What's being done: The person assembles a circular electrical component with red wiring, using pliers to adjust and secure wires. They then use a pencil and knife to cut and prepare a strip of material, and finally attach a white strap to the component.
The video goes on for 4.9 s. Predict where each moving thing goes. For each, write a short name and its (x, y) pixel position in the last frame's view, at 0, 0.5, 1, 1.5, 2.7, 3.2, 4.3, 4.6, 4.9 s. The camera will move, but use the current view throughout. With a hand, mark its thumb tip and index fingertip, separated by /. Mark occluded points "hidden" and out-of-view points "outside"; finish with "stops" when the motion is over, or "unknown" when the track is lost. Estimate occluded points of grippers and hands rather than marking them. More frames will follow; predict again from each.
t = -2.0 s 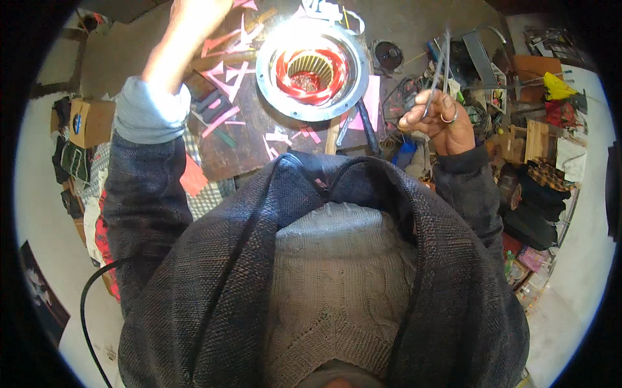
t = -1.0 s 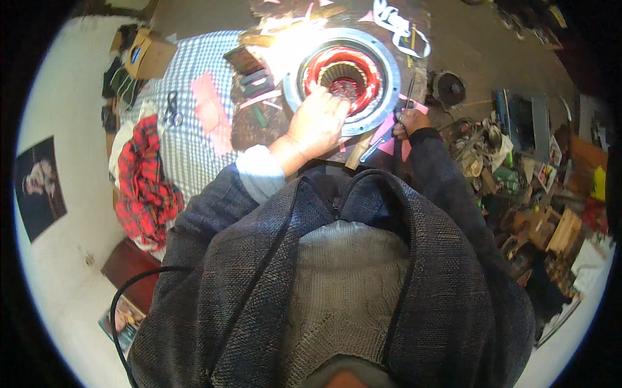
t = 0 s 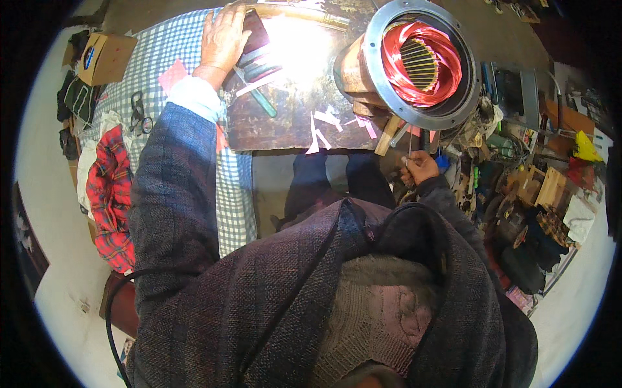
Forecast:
metal scissors: (416, 149) (422, 143) (421, 132) hidden hidden hidden (410, 117) stops
left hand: (249, 29)/(245, 5) (194, 80)/(181, 60) (153, 195)/(146, 190) (239, 244)/(232, 236) (286, 278)/(279, 272) (218, 225)/(211, 220) (235, 117)/(219, 113) (230, 132)/(210, 126) (239, 164)/(218, 154)
right hand: (404, 159)/(408, 156) (410, 150)/(415, 149) (401, 142)/(406, 141) (404, 105)/(404, 101) (419, 31)/(425, 27) (454, 74)/(456, 70) (438, 77)/(436, 73) (436, 79)/(429, 81) (449, 80)/(451, 66)

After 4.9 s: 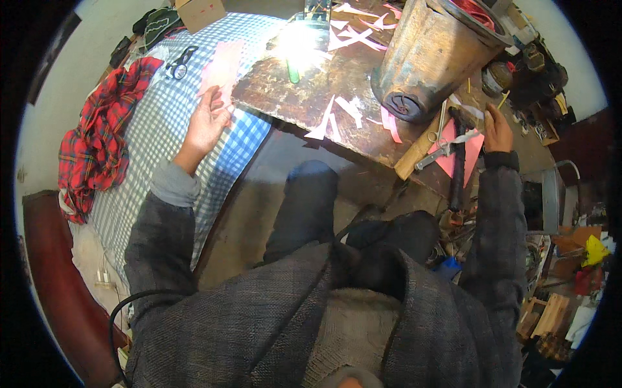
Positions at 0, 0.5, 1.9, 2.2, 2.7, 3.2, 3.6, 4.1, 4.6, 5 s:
kitchen knife: (445, 148) (445, 148) (445, 148) (449, 142) (460, 173) (414, 168) (433, 168) (412, 172) (413, 170) (411, 162)
thin bamboo strip: (502, 100) (529, 104) (339, 162) (354, 147) (367, 154) (368, 159) (336, 176) (342, 171) (347, 167) (351, 164)
left hand: (229, 108)/(218, 87) (327, 152)/(334, 112) (361, 135)/(369, 140) (356, 143)/(361, 150) (369, 153)/(378, 155) (369, 161)/(381, 153) (372, 152)/(376, 157) (396, 162)/(390, 157) (392, 172)/(393, 169) (392, 178)/(393, 174)
right hand: (486, 109)/(487, 102) (523, 101)/(520, 88) (468, 172)/(476, 158) (443, 162)/(453, 147) (460, 216)/(469, 188) (411, 216)/(410, 203) (424, 217)/(430, 204) (407, 209)/(411, 199) (409, 205)/(410, 206) (410, 208)/(411, 212)

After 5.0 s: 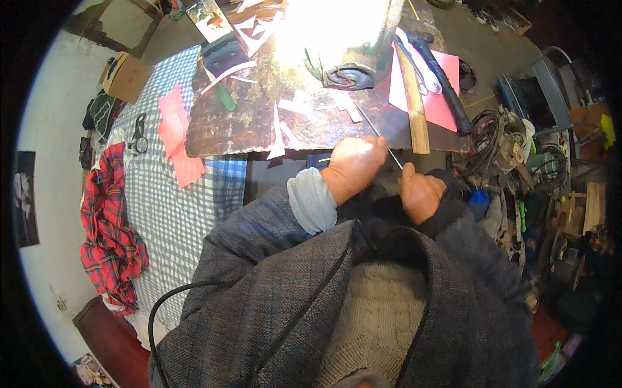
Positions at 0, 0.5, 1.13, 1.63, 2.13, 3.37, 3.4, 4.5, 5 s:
kitchen knife: (381, 139) (384, 133) (386, 140) (376, 126) (433, 134) (415, 118) (414, 118) (374, 158) (365, 200)
thin bamboo strip: (327, 160) (329, 157) hidden hidden (319, 176) (389, 185) (389, 185) (363, 217) (392, 206)
left hand: (375, 155)/(374, 150) (377, 146)/(374, 144) (374, 138)/(367, 148) (377, 139)/(370, 148) (352, 128)/(359, 125) (388, 181)/(390, 188) (390, 183)/(391, 191) (380, 193)/(383, 207) (382, 220)/(385, 220)
right hand: (406, 179)/(409, 181) (404, 169)/(412, 169) (405, 179)/(414, 178) (400, 166)/(404, 167) (436, 176)/(439, 174) (401, 178)/(404, 169) (399, 179)/(402, 171) (403, 205)/(402, 189) (409, 211)/(421, 199)

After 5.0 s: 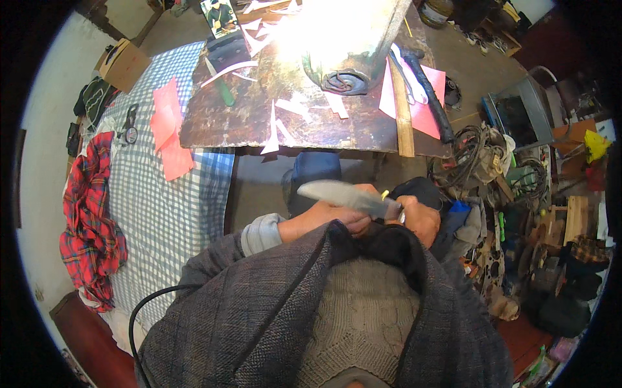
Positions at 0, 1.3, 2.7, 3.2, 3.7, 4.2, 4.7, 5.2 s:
kitchen knife: (352, 198) (433, 143) (470, 138) (475, 100) (419, 38) (426, 58) (434, 87) (442, 129)
thin bamboo strip: (382, 197) (328, 190) (394, 190) (372, 142) (365, 165) (273, 86) (277, 69) (277, 69)
thin bamboo strip: (408, 27) (408, 27) (408, 27) (408, 27) hidden hidden hidden (389, 126)
left hand: (373, 208)/(375, 211) (361, 159)/(370, 150) (369, 196)/(373, 199) (342, 162)/(350, 163) (328, 182)/(327, 185) (267, 122)/(260, 110) (281, 135)/(274, 113) (387, 137)/(395, 120)
right hand: (394, 210)/(405, 198) (435, 188)/(424, 184) (425, 186)/(428, 183) (463, 134)/(456, 131) (422, 51)/(428, 48) (411, 35)/(417, 35) (425, 32)/(430, 37) (424, 179)/(421, 175)

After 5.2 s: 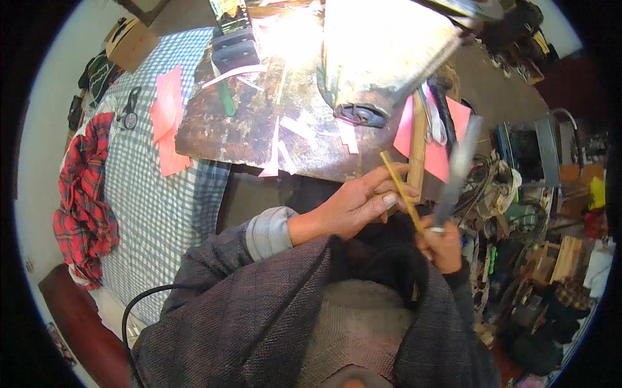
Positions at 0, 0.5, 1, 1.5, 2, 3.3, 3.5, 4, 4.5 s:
kitchen knife: (455, 179) (411, 180) (376, 171) (373, 173) (374, 172) (371, 168) (365, 152) (316, 124) (296, 129)
thin bamboo strip: (401, 191) (377, 190) hidden hidden hidden (333, 198) (329, 201) (320, 204) (320, 179)
left hand: (396, 194)/(408, 170) (370, 189)/(374, 190) (366, 175)/(364, 170) (367, 181)/(372, 178) (375, 174)/(361, 181) (374, 175)/(368, 186) (374, 176)/(370, 187) (314, 158)/(323, 151) (304, 160)/(311, 151)
right hand: (425, 229)/(422, 223) (413, 224)/(416, 213) (397, 214)/(399, 211) (394, 213)/(397, 210) (392, 217)/(395, 212) (388, 204)/(389, 200) (380, 187)/(386, 177) (346, 168)/(349, 145) (339, 192)/(327, 199)

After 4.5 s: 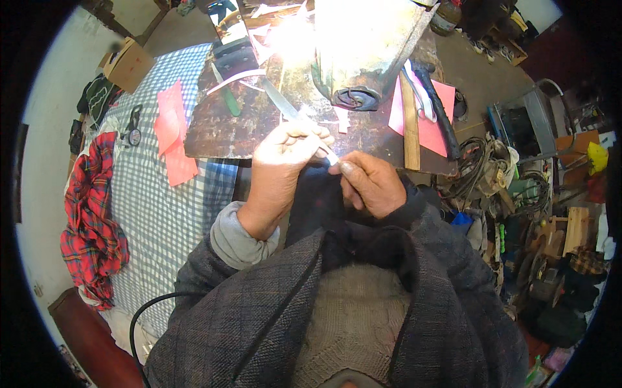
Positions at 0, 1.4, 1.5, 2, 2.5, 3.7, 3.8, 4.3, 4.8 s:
thin bamboo strip: (327, 151) (340, 191) (340, 189) (341, 187) (349, 177) (458, 94) (433, 111) (447, 126) (543, 99)
white cloth strap: (424, 95) (424, 95) (424, 95) (424, 95) hidden (425, 95) (405, 118) (426, 105) (432, 140)
left hand: (311, 137)/(316, 130) (327, 175)/(325, 190) (323, 171)/(324, 188) (327, 175)/(325, 187) (326, 155)/(326, 177) (382, 168)/(384, 139) (394, 186)/(397, 142) (380, 175)/(382, 171) (354, 189)/(356, 188)
right hand: (345, 165)/(334, 176) (353, 202)/(353, 205) (354, 202)/(354, 204) (357, 201)/(353, 201) (370, 192)/(368, 189) (426, 135)/(425, 128) (397, 169)/(396, 156) (400, 157)/(398, 151) (499, 119)/(491, 105)

